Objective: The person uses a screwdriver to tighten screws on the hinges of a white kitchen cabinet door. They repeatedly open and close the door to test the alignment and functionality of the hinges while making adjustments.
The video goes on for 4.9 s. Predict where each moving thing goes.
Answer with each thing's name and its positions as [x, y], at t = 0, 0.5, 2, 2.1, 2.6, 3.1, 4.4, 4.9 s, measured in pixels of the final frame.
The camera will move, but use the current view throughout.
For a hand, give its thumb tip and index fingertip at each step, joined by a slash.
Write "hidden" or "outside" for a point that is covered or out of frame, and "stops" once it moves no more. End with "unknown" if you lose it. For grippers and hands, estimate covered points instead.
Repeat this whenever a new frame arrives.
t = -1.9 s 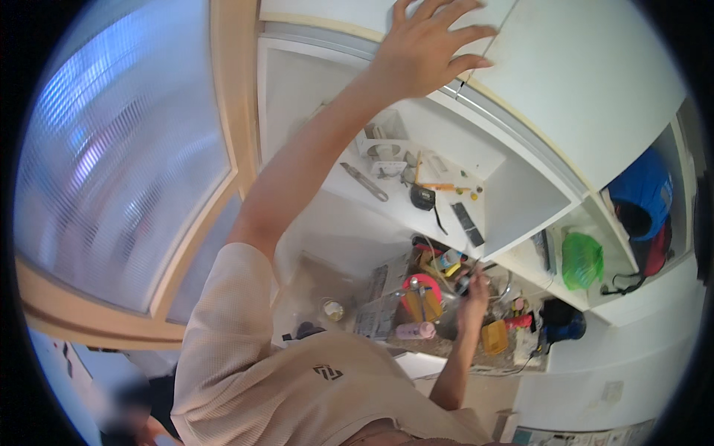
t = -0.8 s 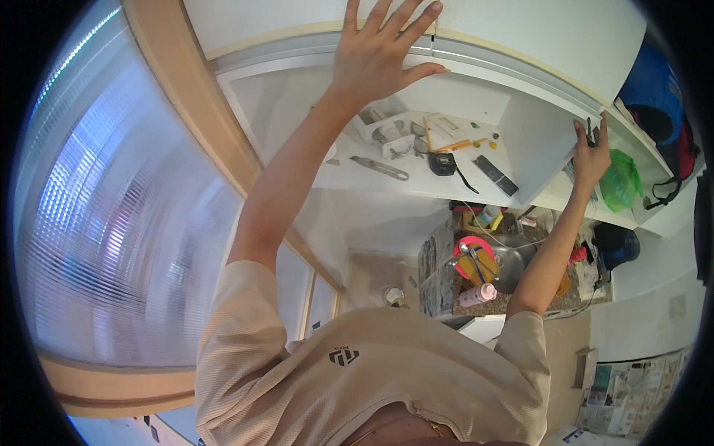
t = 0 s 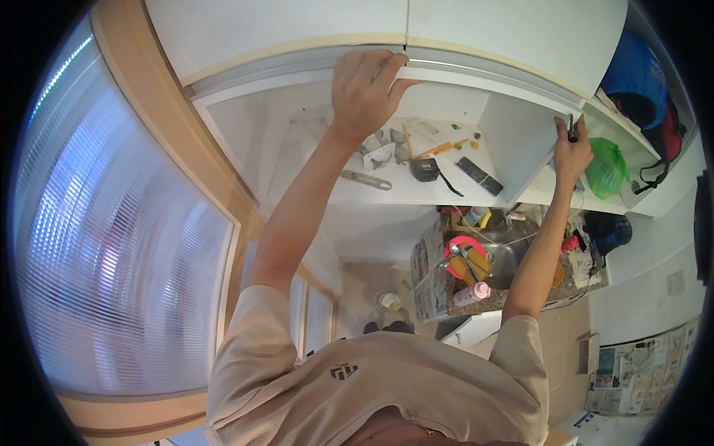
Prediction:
white cabinet door with metal edge strip: [519, 31] [519, 31] [545, 29] [547, 27] [544, 44] [530, 17] outside [554, 13]
stubby black screwdriver: [572, 130] [570, 130] [549, 123] [550, 123] [553, 131] [550, 128] stops
left hand: [414, 82]/[405, 63] [420, 73]/[407, 60] [412, 65]/[405, 49] [411, 65]/[404, 49] [412, 70]/[411, 50] [392, 64]/[399, 53] [383, 37]/[354, 20] [392, 47]/[366, 32]
right hand: [558, 119]/[579, 114] [558, 119]/[581, 116] [546, 121]/[562, 110] stops

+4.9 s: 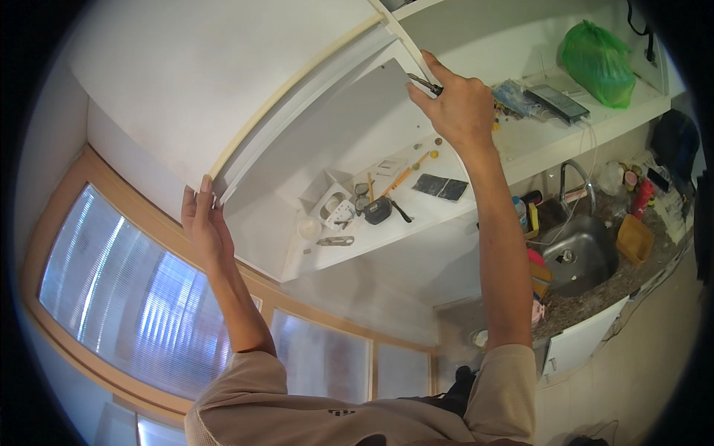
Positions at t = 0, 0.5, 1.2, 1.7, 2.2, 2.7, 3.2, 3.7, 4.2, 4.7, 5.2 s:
white cabinet door with metal edge strip: [218, 61] [208, 64] [210, 58] [203, 70] [189, 86] [181, 69] [175, 80] [190, 76] [187, 81] [185, 80] [181, 82]
stubby black screwdriver: [427, 85] [426, 87] [426, 98] [431, 115] stops
left hand: [203, 183]/[201, 178] [202, 189]/[193, 186] [200, 191]/[197, 185] [207, 186]/[209, 184] [209, 185]/[194, 184] [214, 179]/[199, 178] [212, 180]/[197, 184] [200, 161]/[209, 166] [200, 149]/[206, 161] [194, 159]/[202, 161] [192, 168]/[195, 170]
right hand: [413, 89]/[425, 58] [410, 90]/[424, 58] [412, 95]/[426, 61] [409, 109]/[430, 77] [413, 111]/[427, 79] [408, 113]/[425, 82] [418, 100]/[424, 81] [414, 105]/[426, 81] stops

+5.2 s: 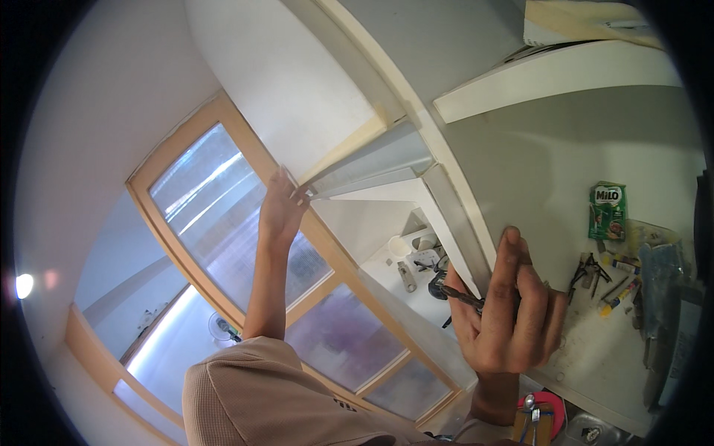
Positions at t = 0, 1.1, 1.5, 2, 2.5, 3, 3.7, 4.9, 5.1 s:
white cabinet door with metal edge strip: [284, 78] [278, 83] [274, 82] [271, 89] [269, 93] [268, 101] [254, 117] [117, 226] [47, 178]
stubby black screwdriver: [466, 300] [468, 299] [470, 299] [471, 301] [473, 301] [477, 302] [488, 296] [557, 303] [569, 304]
left hand: [279, 171]/[290, 166] [267, 179]/[288, 172] [257, 186]/[276, 177] [247, 197]/[263, 186] [235, 207]/[253, 196] [228, 221]/[237, 207] [216, 247]/[215, 219] [189, 373]/[158, 292] [146, 390]/[133, 326]
right hand: [469, 263]/[511, 235] [471, 265]/[513, 236] [466, 265]/[510, 233] [464, 266]/[511, 233] [465, 265]/[513, 233] [470, 259]/[520, 232] [484, 256]/[521, 232] [538, 265]/[578, 242] [532, 312]/[591, 289]

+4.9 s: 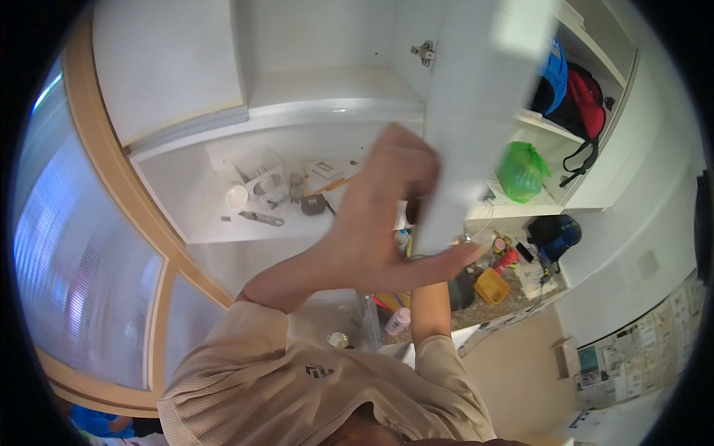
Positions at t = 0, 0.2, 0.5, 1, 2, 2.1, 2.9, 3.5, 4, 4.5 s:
white cabinet door with metal edge strip: [491, 89] [546, 74] [558, 59] [558, 47] [534, 68] stops
stubby black screwdriver: [437, 163] [441, 162] [470, 193] [550, 299] [393, 42] [393, 41] [392, 44] stops
left hand: [456, 251]/[437, 167] [515, 253]/[499, 193] [542, 271]/[528, 206] [483, 282]/[511, 232] [396, 48]/[396, 42] [398, 48]/[400, 44] [395, 48]/[396, 44] [403, 53]/[404, 46] stops
right hand: [411, 157]/[430, 144] [425, 171]/[444, 157] [506, 218]/[518, 199] [596, 301]/[604, 252] [448, 190]/[464, 179] [448, 185]/[467, 172] [420, 146]/[455, 135] stops

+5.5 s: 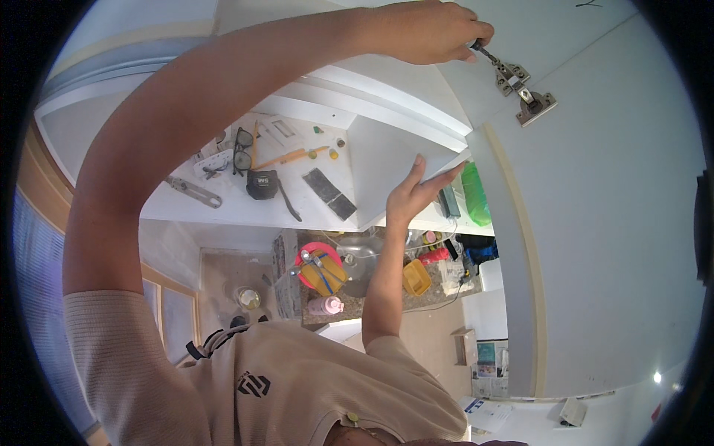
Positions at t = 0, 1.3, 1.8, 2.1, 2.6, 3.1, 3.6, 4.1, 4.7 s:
stubby black screwdriver: [480, 47] [461, 36] [484, 53] [470, 37] [478, 39] [476, 33] [465, 40] [485, 56] [478, 34]
left hand: [469, 52]/[473, 39] [473, 46]/[459, 48] [464, 45]/[458, 34] [478, 35]/[471, 35] [472, 46]/[460, 43] [493, 47]/[481, 39] [473, 46]/[469, 51] [459, 53]/[458, 40] [477, 45]/[470, 37]

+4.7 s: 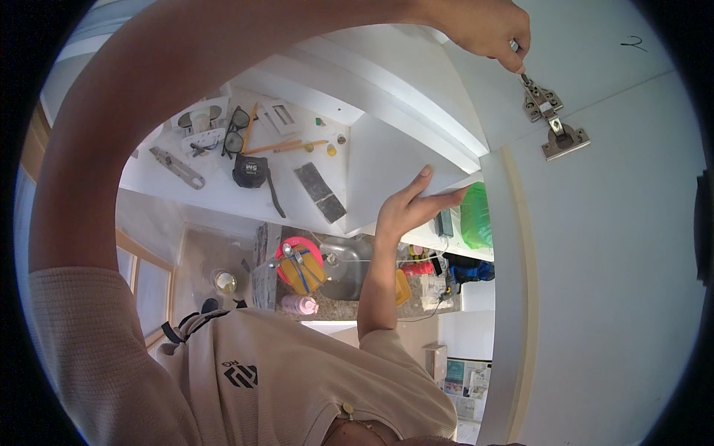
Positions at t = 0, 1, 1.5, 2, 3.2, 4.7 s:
white cabinet door with metal edge strip: [608, 256] [608, 256] [639, 287] [655, 293] [657, 242] [678, 236]
stubby black screwdriver: [518, 54] [523, 59] [127, 117] [179, 130] [405, 68] [397, 59]
left hand: [515, 64]/[508, 55] [526, 57]/[508, 40] [144, 106]/[154, 93] [195, 132]/[199, 120] [360, 75]/[367, 57] [363, 69]/[363, 49]
right hand: [429, 170]/[469, 180] [461, 218]/[488, 203] [517, 406]/[545, 379] outside/[538, 411] [516, 398]/[531, 379] [506, 399]/[519, 378]

